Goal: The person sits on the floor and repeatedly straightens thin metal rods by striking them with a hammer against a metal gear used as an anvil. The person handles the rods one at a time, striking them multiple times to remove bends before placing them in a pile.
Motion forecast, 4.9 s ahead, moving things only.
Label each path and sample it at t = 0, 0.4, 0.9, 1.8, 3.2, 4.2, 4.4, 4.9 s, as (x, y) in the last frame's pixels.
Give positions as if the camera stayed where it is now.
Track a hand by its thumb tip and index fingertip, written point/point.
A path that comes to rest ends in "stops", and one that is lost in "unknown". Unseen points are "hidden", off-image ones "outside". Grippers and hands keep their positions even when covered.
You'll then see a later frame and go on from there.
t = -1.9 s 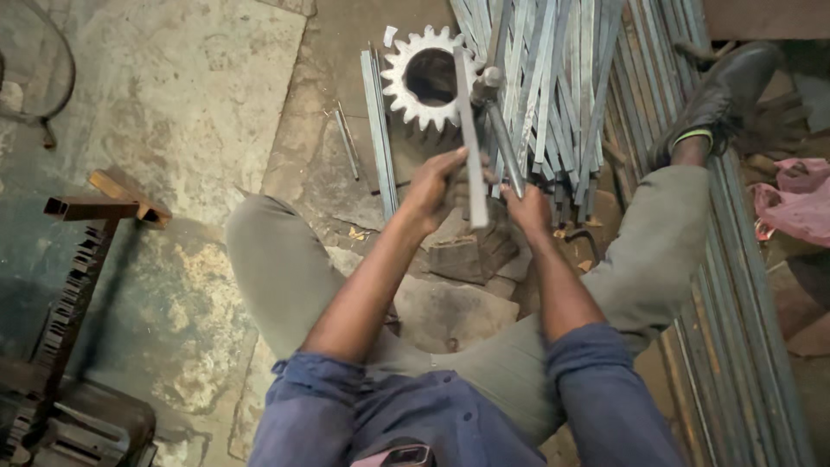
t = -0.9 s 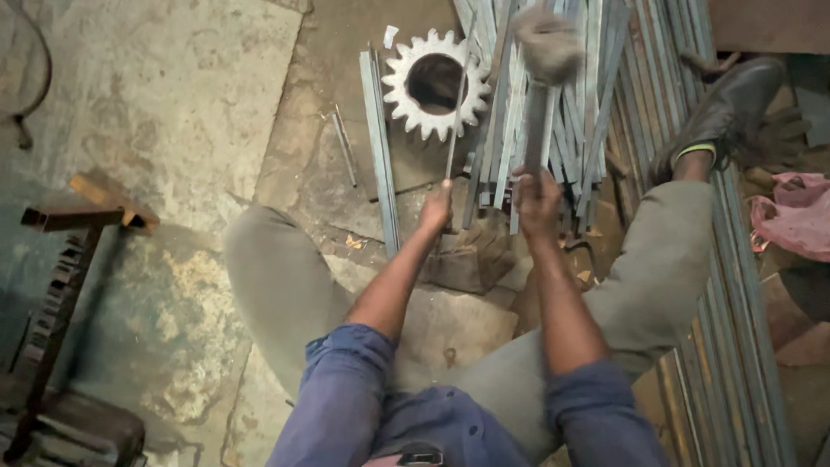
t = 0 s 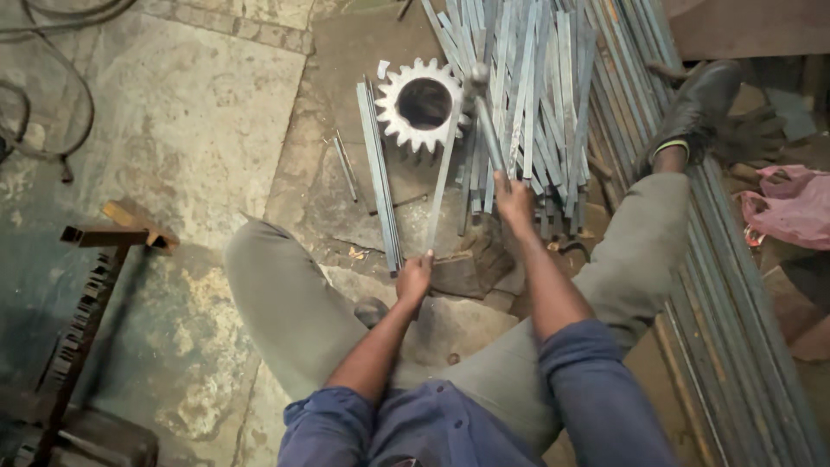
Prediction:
metal-handled hammer: (488, 127) (492, 145) (494, 144) (538, 89) (497, 147) (601, 91) (574, 101) (485, 158)
flat steel rod: (442, 175) (458, 69) (443, 163) (443, 151) (427, 182) (440, 140) (444, 122) (435, 151)
left hand: (429, 250)/(428, 261) (432, 155)/(428, 142) (428, 234)/(444, 243) (426, 205)/(427, 211) (421, 227)/(433, 235) (439, 185)/(439, 207) (440, 189)/(439, 213) (435, 225)/(437, 243)
right hand: (495, 172)/(501, 187) (499, 188)/(504, 204) (500, 192)/(504, 207) (529, 170)/(528, 175) (512, 191)/(519, 200) (559, 164)/(542, 163) (528, 168)/(515, 166) (492, 202)/(502, 218)

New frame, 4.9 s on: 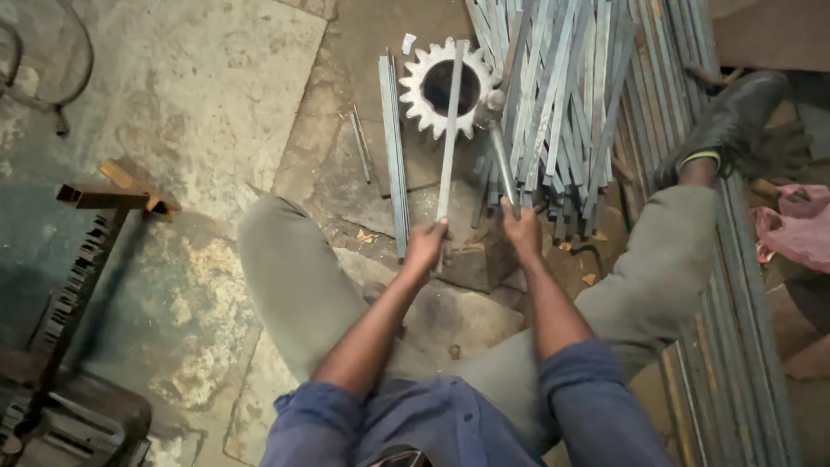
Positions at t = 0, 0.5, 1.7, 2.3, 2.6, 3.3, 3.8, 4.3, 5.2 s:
metal-handled hammer: (499, 153) (502, 145) (623, 113) (551, 87) (569, 99) (502, 148) (512, 144) (509, 142) (517, 138)
flat steel rod: (450, 143) (487, 136) (462, 129) (460, 155) (458, 168) (482, 147) (506, 137) (496, 136) (496, 121)
left hand: (445, 220)/(445, 238) (482, 160)/(513, 172) (447, 201)/(442, 227) (445, 222)/(441, 244) (441, 238)/(434, 252) (468, 190)/(497, 198) (512, 172)/(531, 191) (499, 178)/(515, 202) (488, 189)/(503, 203)
right hand: (503, 199)/(510, 216) (503, 217)/(509, 206) (580, 187)/(554, 186) (550, 160)/(537, 182) (535, 160)/(528, 172) (507, 197)/(508, 205) (501, 198)/(507, 190) (512, 199)/(507, 208) (521, 191)/(508, 209)

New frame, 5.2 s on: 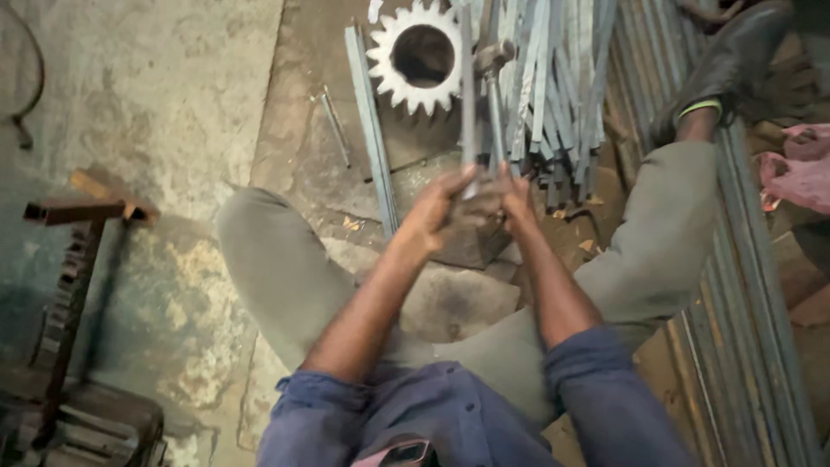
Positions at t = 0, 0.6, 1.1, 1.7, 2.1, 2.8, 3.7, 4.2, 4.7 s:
metal-handled hammer: (495, 110) (513, 104) (494, 102) (482, 127) (487, 120) (496, 112) (505, 82) (541, 50) (471, 165)
flat steel rod: (467, 97) (466, 71) (452, 104) (444, 140) (466, 104) (445, 117) (443, 160) (445, 163) (450, 111)
left hand: (466, 171)/(483, 183) (449, 139)/(455, 158) (437, 172)/(441, 182) (441, 225)/(455, 228) (473, 147)/(498, 158) (447, 156)/(455, 165) (434, 235)/(436, 242) (434, 242)/(439, 254) (431, 198)/(431, 205)
right hand: (505, 165)/(494, 185) (517, 171)/(513, 177) (508, 163)/(508, 172) (499, 176)/(501, 191) (500, 204)/(499, 187) (514, 173)/(502, 200) (508, 158)/(505, 173) (526, 133)/(514, 150) (481, 199)/(473, 221)

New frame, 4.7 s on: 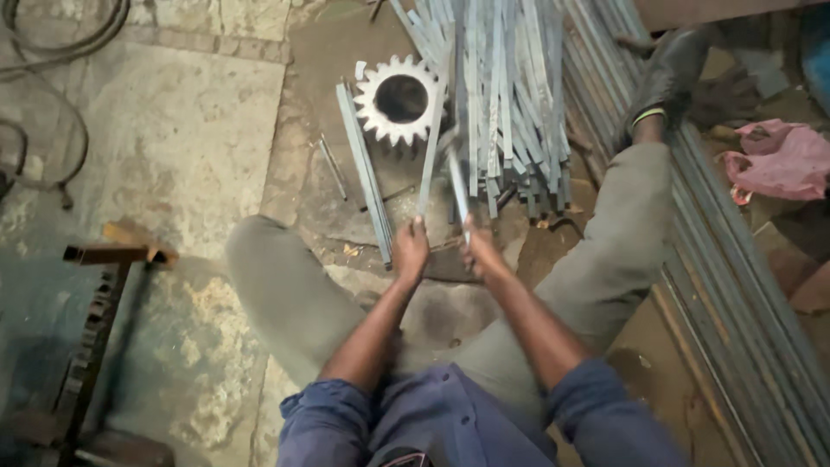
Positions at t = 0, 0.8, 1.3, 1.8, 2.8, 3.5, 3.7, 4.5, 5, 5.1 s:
metal-handled hammer: (458, 185) (443, 244) (441, 240) (492, 76) (463, 144) (463, 140) (471, 144) (466, 116) (462, 139) (473, 132)
flat steel rod: (433, 136) (368, 172) (365, 173) (390, 144) (419, 131) (417, 114) (417, 127) (433, 111) stops
small bundle of steel rods: (364, 175) (360, 164) (356, 164) (360, 152) stops
left hand: (420, 214)/(422, 223) (382, 224)/(364, 227) (376, 214)/(363, 221) (389, 212)/(384, 218) (415, 174)/(446, 177) (420, 145)/(454, 151) (421, 175)/(440, 181) (416, 168)/(413, 172) (425, 177)/(428, 193) (425, 186)/(427, 199)
right hand: (469, 216)/(464, 238) (454, 259)/(439, 278) (453, 256)/(441, 275) (496, 152)/(478, 166) (476, 198)/(487, 201) (471, 199)/(473, 195) (480, 194)/(478, 210) (485, 159)/(491, 172) (485, 179)/(493, 191) (489, 180)/(491, 193)

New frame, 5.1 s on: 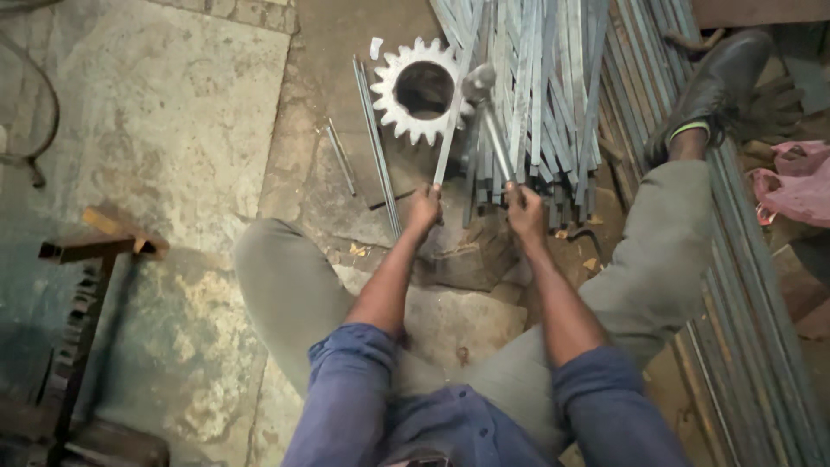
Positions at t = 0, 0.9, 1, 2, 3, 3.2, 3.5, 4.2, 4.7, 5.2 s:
metal-handled hammer: (493, 130) (488, 144) (488, 144) (492, 109) (485, 136) (486, 138) (487, 141) (486, 137) (491, 132) (497, 120)
flat steel rod: (455, 106) (467, 127) (468, 124) (441, 142) (440, 136) (441, 41) (434, 139) (465, 144) (476, 131) (445, 135)
left hand: (438, 184)/(439, 198) (469, 162)/(492, 169) (469, 155)/(493, 159) (429, 225)/(429, 237) (429, 211)/(434, 223) (436, 160)/(427, 142) (428, 204)/(434, 212) (467, 200)/(493, 198) (479, 171)/(500, 172) (447, 194)/(452, 199)
right hand: (509, 183)/(509, 196) (498, 210)/(500, 197) (500, 205)/(508, 200) (509, 168)/(502, 186) (495, 174)/(497, 199) (495, 176)/(498, 203) (496, 180)/(499, 200) (498, 188)/(501, 198) (499, 203)/(499, 196) (511, 181)/(506, 203)

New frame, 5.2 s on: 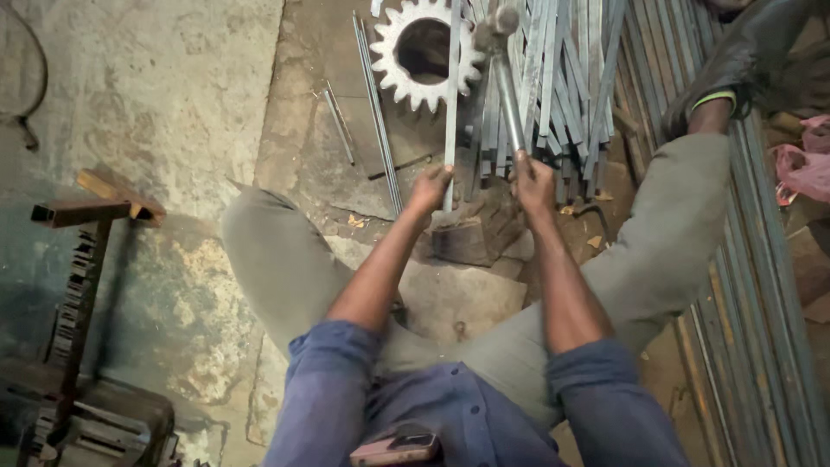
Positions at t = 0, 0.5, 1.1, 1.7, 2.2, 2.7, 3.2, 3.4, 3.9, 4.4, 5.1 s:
metal-handled hammer: (507, 88) (495, 89) (475, 69) (490, 102) (501, 91) (517, 92) (679, 46) (726, 57) (647, 75) (642, 80) (600, 76)
flat steel rod: (451, 104) (459, 115) (445, 145) (479, 105) (492, 90) (467, 123) (493, 69) (485, 71) (479, 69) (476, 55) (362, 131)
left hand: (451, 166)/(457, 172) (451, 184)/(447, 187) (435, 234)/(440, 242) (478, 169)/(504, 176) (503, 133)/(521, 146) (452, 232)/(452, 238) (483, 155)/(470, 151) (484, 173)/(477, 163) (469, 154)/(468, 156) (471, 132)/(477, 143) (413, 180)/(402, 170)
right hand: (518, 154)/(513, 177) (511, 143)/(508, 166) (492, 112)/(493, 133) (492, 161)/(496, 170) (490, 170)/(497, 156) (519, 148)/(508, 172) (624, 136)/(596, 128) (652, 150)/(610, 143) (594, 169)/(567, 185) (588, 173)/(564, 190) (570, 168)/(555, 183)

